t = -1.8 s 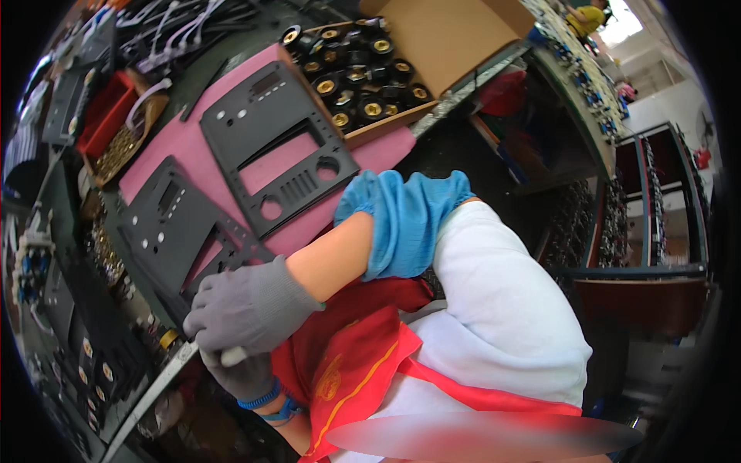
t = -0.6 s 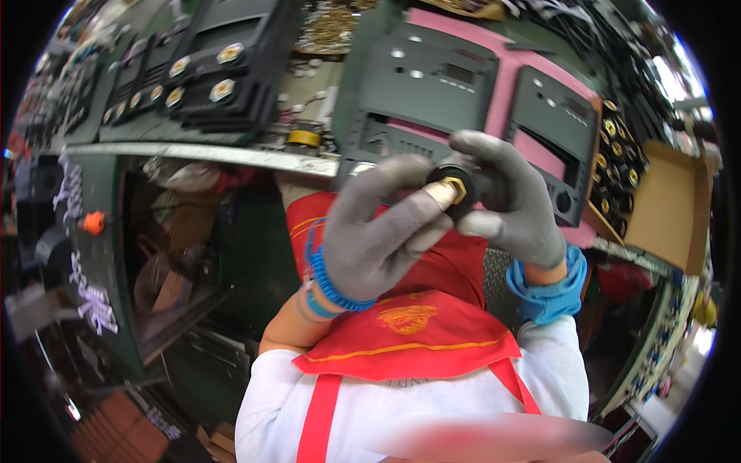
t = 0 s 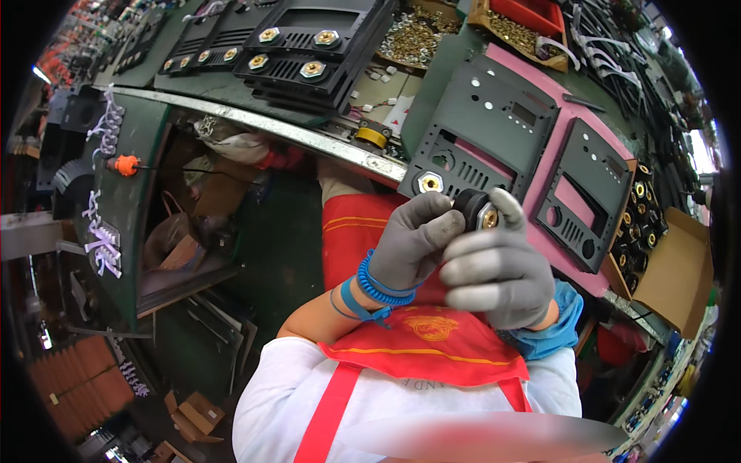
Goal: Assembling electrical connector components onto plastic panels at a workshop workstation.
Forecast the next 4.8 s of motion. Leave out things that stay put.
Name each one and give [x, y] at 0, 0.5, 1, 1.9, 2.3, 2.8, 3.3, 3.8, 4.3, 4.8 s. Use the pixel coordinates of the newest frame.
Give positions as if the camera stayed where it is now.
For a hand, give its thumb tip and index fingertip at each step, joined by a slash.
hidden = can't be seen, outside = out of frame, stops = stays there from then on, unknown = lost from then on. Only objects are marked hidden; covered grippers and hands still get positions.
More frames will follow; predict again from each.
dark gray plastic panel: [478, 141] [478, 141] [478, 141] [475, 169] [475, 170] [475, 171] [476, 173] [475, 175] [450, 140] [279, 52]
black and brass connector socket: [430, 184] [430, 184] [430, 184] [417, 190] [422, 193] [423, 193] [424, 195] [424, 195] [396, 158] [245, 50]
black and brass connector socket: [475, 212] [462, 218] [441, 264] [476, 239] [484, 233] [484, 233] [490, 233] [490, 233] [490, 206] [420, 120]
black cap with silver hex nut: [486, 216] [473, 221] [502, 169] [486, 193] [484, 231] [483, 232] [489, 231] [489, 233] [489, 206] [419, 120]
left hand: [446, 221]/[453, 207] [438, 217]/[463, 206] [417, 250]/[440, 251] [445, 238]/[475, 231] [459, 198]/[482, 207] [459, 203]/[482, 212] [464, 205]/[483, 208] [467, 203]/[485, 205] [443, 213]/[457, 182] [193, 74]/[224, 79]
right hand: [470, 285]/[460, 292] [471, 255]/[486, 223] [499, 199]/[508, 181] [493, 219]/[498, 198] [497, 255]/[496, 229] [493, 251]/[493, 234] [492, 253]/[497, 229] [513, 257]/[529, 248] [464, 238]/[468, 157] [293, 76]/[283, 32]

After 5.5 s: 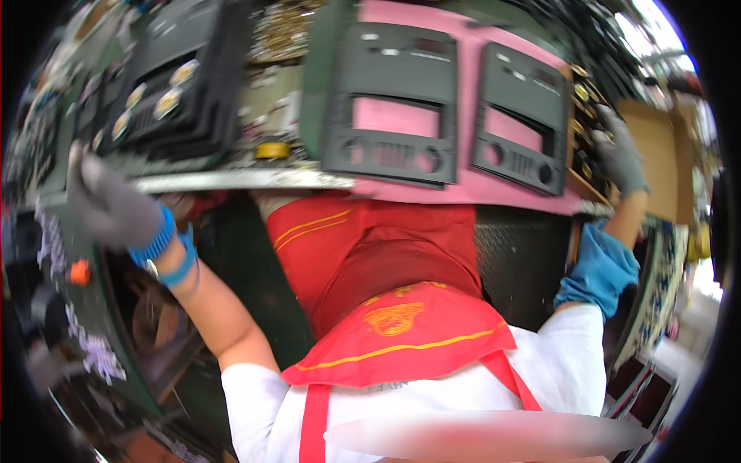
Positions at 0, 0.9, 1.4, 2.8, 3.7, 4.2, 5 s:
dark gray plastic panel: [394, 104] [394, 104] [394, 104] [394, 104] [398, 125] [407, 144] [408, 130]
black and brass connector socket: hidden [523, 144] [428, 185] [381, 214] [356, 218] [386, 214] [386, 199]
black cap with silver hex nut: hidden hidden hidden [387, 215] [394, 161] [405, 178] [380, 202]
left hand: [102, 147]/[96, 132] [442, 230]/[433, 181] [430, 214]/[418, 178] [348, 223]/[360, 198] [337, 227]/[362, 216] [350, 223]/[389, 198] [361, 208]/[389, 199]
right hand: [598, 125]/[602, 99] [525, 167]/[537, 139] [454, 197]/[413, 150] [414, 217]/[417, 176] [405, 173]/[408, 158] [417, 194]/[419, 177] [396, 216]/[385, 196]

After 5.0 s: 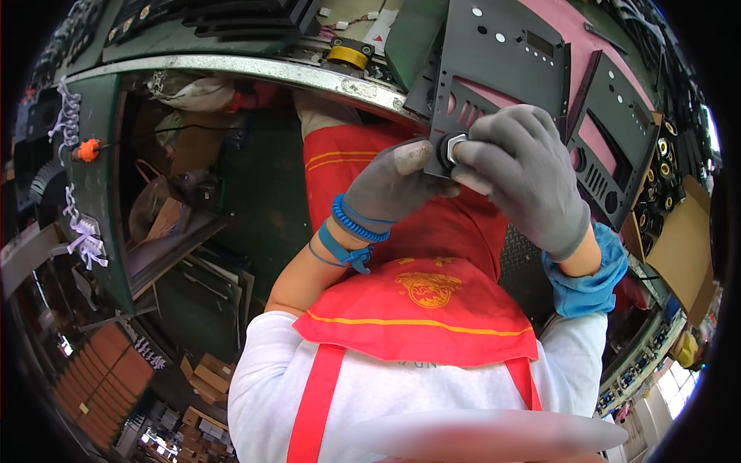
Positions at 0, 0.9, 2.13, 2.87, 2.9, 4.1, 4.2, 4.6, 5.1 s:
dark gray plastic panel: [500, 90] [500, 93] [495, 88] [493, 83] [493, 84] [477, 83] stops
black and brass connector socket: [455, 150] hidden [449, 142] hidden hidden [406, 100] stops
black cap with silver hex nut: [454, 150] [452, 153] [461, 141] [444, 143] [443, 142] [406, 100] stops
black and brass connector socket: hidden hidden hidden hidden hidden [524, 143] [479, 144] [448, 142] [467, 161]
black cap with silver hex nut: hidden hidden hidden hidden hidden hidden [484, 149] [454, 148] [471, 160]
left hand: [425, 150]/[458, 153] [422, 145]/[451, 151] [389, 132]/[444, 126] [380, 122]/[432, 115] [382, 122]/[432, 117] [453, 148]/[433, 112] [462, 170]/[446, 128] [402, 161]/[407, 118] [388, 145]/[437, 134]
right hand: [465, 173]/[463, 146] [465, 173]/[455, 137] [476, 153]/[458, 118] [442, 159]/[430, 139] [440, 159]/[424, 136] [525, 166]/[537, 132] [481, 168]/[477, 134] [457, 182]/[492, 117] [454, 295]/[422, 286]

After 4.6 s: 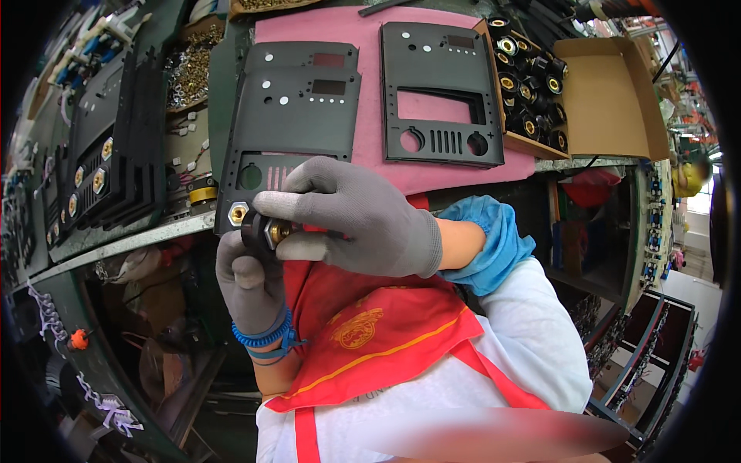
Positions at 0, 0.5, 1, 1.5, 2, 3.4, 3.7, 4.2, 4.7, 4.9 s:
dark gray plastic panel: [292, 150] [292, 150] [292, 150] [292, 150] [305, 167] [305, 154] [301, 157] [306, 156] [301, 153] [194, 140]
black and brass connector socket: [239, 214] [239, 214] [239, 214] [239, 214] [251, 211] [261, 204] [259, 205] [262, 203] [252, 200] [147, 192]
black cap with silver hex nut: [239, 214] [239, 214] [239, 214] [239, 214] [251, 211] [261, 204] [259, 205] [262, 203] [252, 200] [147, 192]
black and brass connector socket: [266, 233] [285, 236] [269, 252] [292, 269] [336, 228] [345, 210] [346, 208] [351, 206] [299, 184] [264, 169]
black cap with silver hex nut: [273, 233] [288, 234] [279, 250] [309, 232] [317, 174] [334, 214] [336, 212] [350, 207] [298, 184] [264, 169]
left hand: [249, 264]/[244, 228] [244, 255]/[272, 223] [239, 269]/[274, 235] [254, 280]/[283, 259] [297, 239]/[330, 213] [339, 228]/[321, 198] [336, 223]/[325, 197] [332, 220]/[325, 199] [323, 228]/[308, 191] [246, 197]/[212, 161]
right hand: [289, 256]/[260, 206] [309, 342]/[283, 346] [300, 290]/[282, 257] [314, 255]/[301, 227] [329, 193]/[324, 176] [344, 227]/[336, 210] [341, 231]/[329, 208] [372, 237]/[379, 208] [340, 226]/[315, 217] [256, 217]/[210, 174]

